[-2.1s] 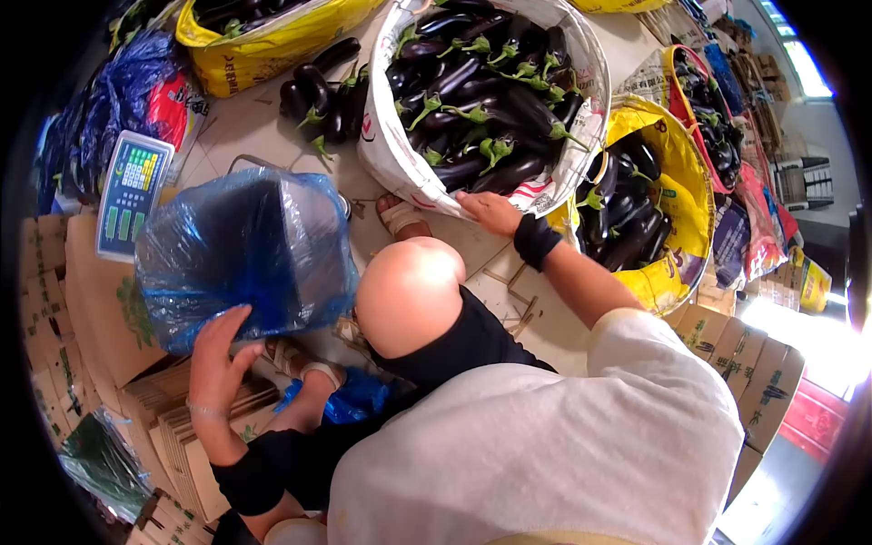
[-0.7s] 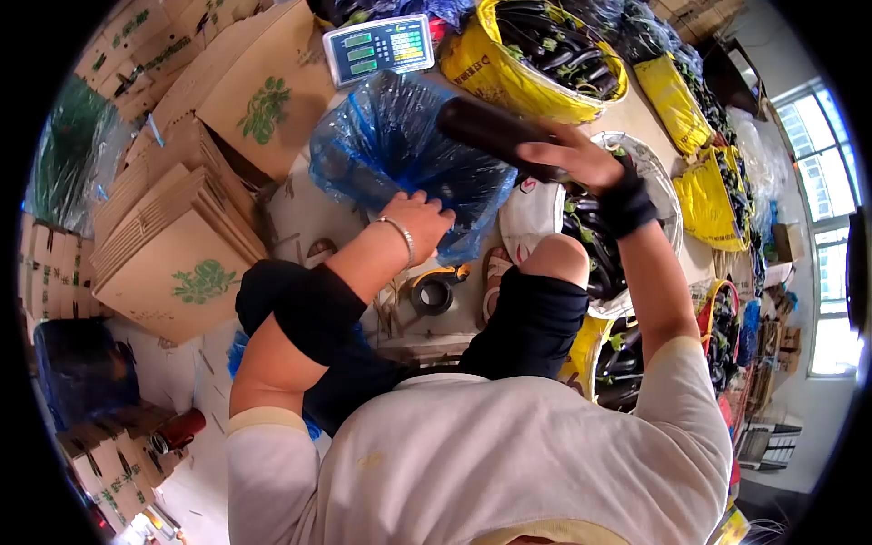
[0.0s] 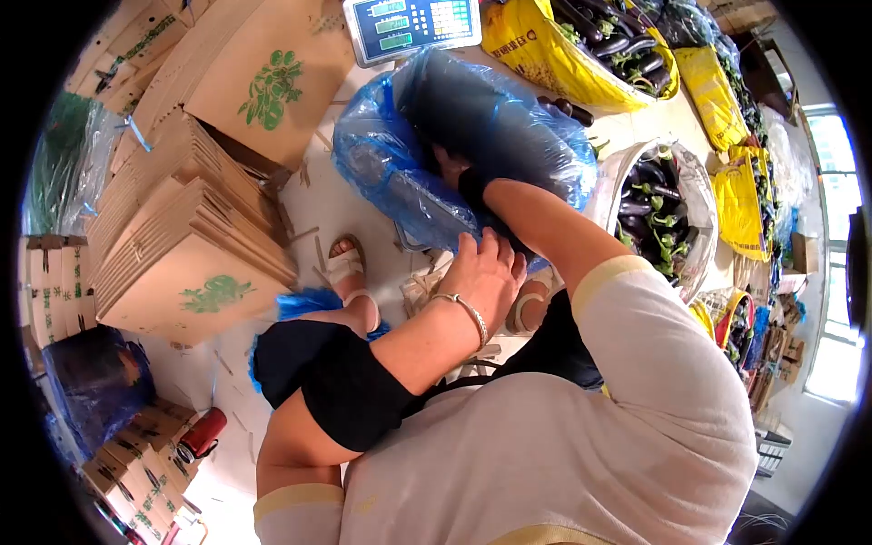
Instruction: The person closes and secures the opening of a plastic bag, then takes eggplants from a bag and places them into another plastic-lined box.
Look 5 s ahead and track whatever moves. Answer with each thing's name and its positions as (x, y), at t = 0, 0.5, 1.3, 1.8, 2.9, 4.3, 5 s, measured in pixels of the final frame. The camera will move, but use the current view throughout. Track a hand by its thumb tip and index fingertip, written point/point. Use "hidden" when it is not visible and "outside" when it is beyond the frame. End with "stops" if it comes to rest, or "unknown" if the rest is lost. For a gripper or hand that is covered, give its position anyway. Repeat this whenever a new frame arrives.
cardboard box lined with blue plastic: (461, 153) (436, 166) (447, 174) stops
long purple eggplant with green stem: hidden hidden hidden (668, 189) (654, 154) (329, 16) (297, 16)
purple eggplant with long curved stem: hidden hidden hidden hidden (650, 154) (298, 100) (269, 74)
left hand: (496, 286)/(513, 253) (515, 282)/(525, 249) (576, 189)/(578, 165) (689, 184)/(662, 161) (673, 148)/(655, 114) (188, 103)/(240, 35) (163, 90)/(224, 13)
right hand: (434, 166)/(436, 144) (509, 144)/(498, 110) (624, 194)/(625, 219) (678, 206)/(671, 190) (630, 213)/(633, 193) (501, 142)/(485, 130) (427, 135)/(441, 132)

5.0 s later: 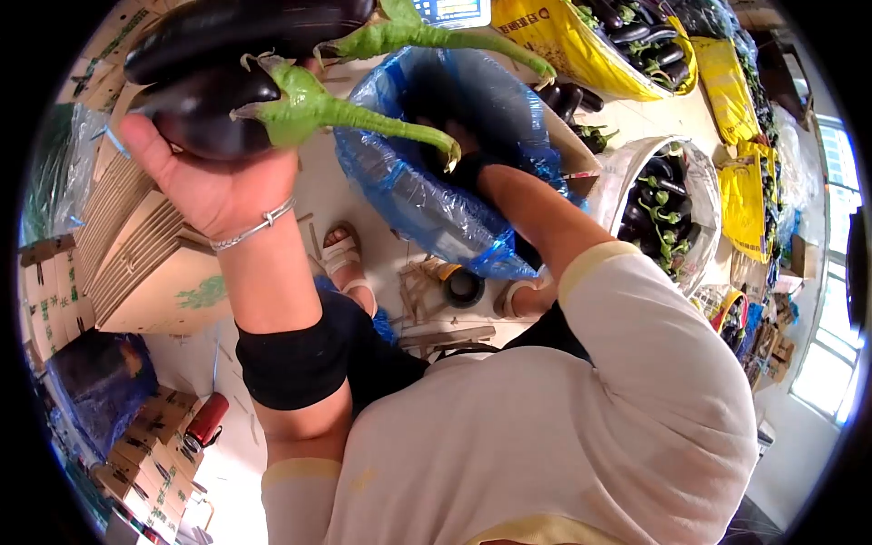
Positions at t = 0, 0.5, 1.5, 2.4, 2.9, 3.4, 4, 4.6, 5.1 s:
cardboard box lined with blue plastic: (456, 157) (464, 166) (475, 158) (471, 166) stops
long purple eggplant with green stem: (259, 27) (279, 22) (331, 9) (351, 7) outside (551, 88) (517, 161) hidden hidden
purple eggplant with long curved stem: (232, 109) (263, 86) (289, 72) (303, 76) (357, 39) (294, 65) (280, 68) (282, 64) (337, 14)
left hand: (111, 156)/(162, 44) (166, 81)/(209, 33) (191, 58)/outside (204, 58)/(265, 13) outside (234, 23)/(293, 16) (215, 35)/(275, 19) (213, 34)/(280, 18) (225, 18)/outside
right hand: (427, 124)/(442, 117) (564, 178)/(566, 173) (583, 171)/(568, 157) (569, 146)/(566, 144) (513, 50)/(437, 54) (553, 26)/(510, 51) (506, 126)/(483, 153) (459, 146)/(452, 120) (465, 55)/(421, 1)

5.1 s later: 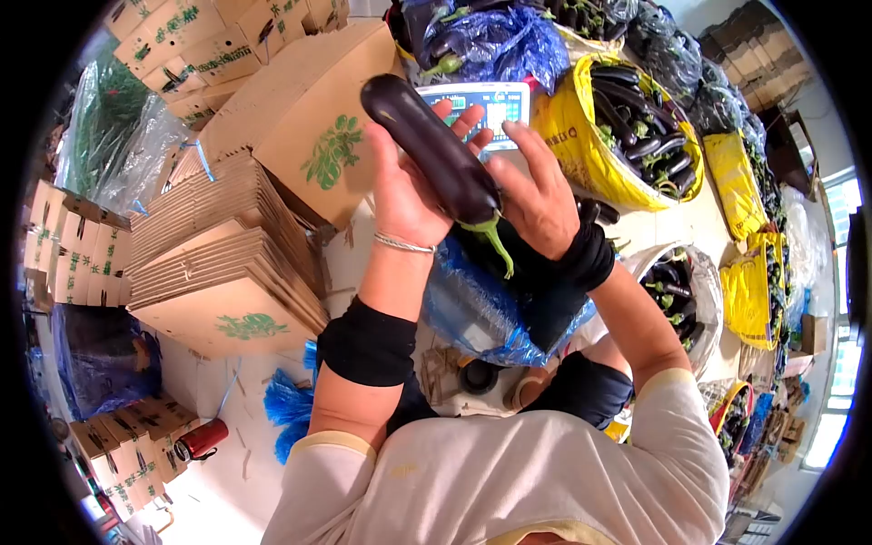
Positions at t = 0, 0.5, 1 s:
purple eggplant with long curved stem: (433, 150) (545, 188) hidden
left hand: (364, 126)/(448, 101) (437, 144)/(446, 138) (423, 155)/(446, 141)
right hand: (505, 188)/(486, 158) (587, 183)/(590, 155) (479, 268)/(488, 259)

